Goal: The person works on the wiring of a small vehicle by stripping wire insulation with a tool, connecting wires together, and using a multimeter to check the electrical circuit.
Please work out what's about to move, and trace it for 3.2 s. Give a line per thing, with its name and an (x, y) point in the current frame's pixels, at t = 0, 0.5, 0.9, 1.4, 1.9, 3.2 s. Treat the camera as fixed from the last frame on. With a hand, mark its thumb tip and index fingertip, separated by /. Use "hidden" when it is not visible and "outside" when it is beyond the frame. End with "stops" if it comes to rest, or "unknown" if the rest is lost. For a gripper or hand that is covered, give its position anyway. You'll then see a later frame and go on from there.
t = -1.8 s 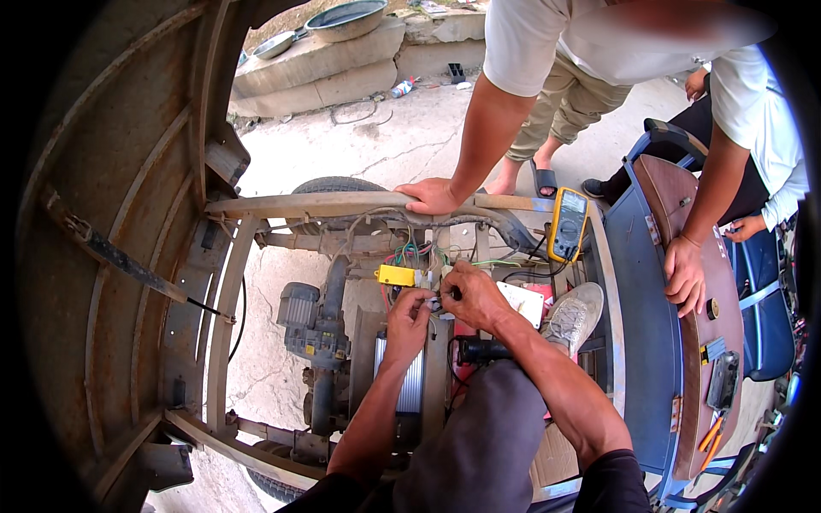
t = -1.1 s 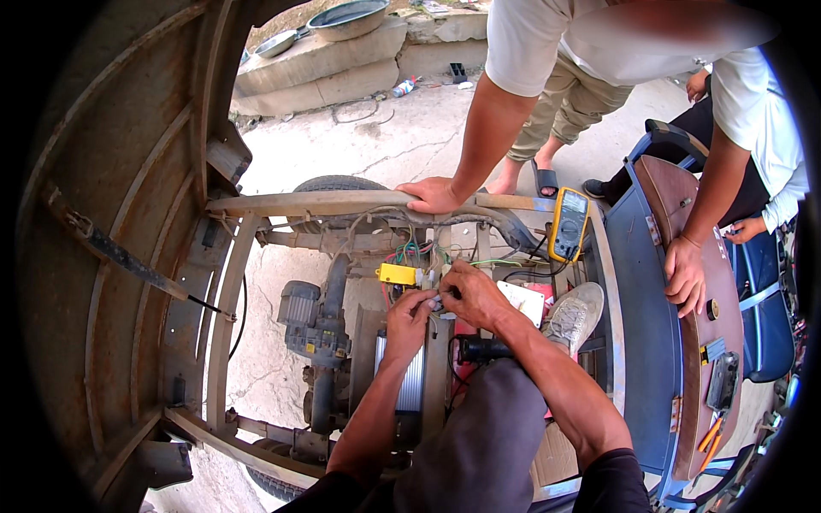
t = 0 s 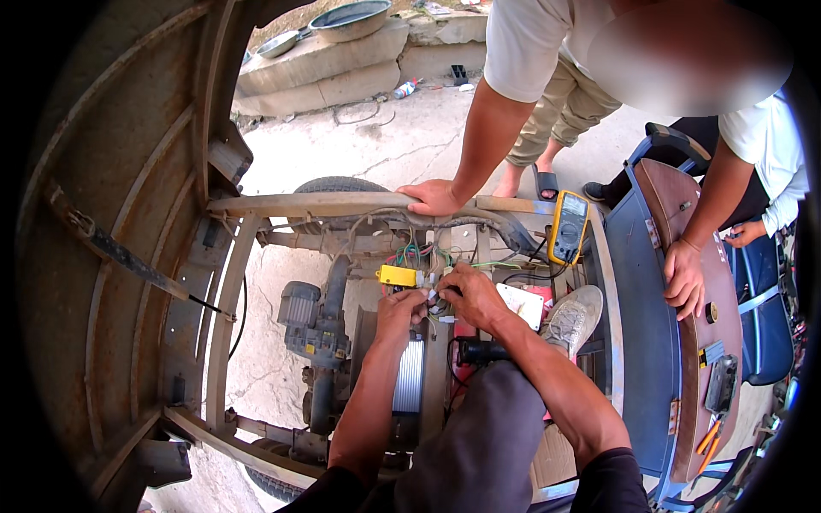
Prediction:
right hand: (447, 294)/(445, 291) (447, 294)/(444, 292) (447, 294)/(442, 291) (447, 296)/(445, 292) (446, 296)/(443, 292) (756, 381)/(764, 353)

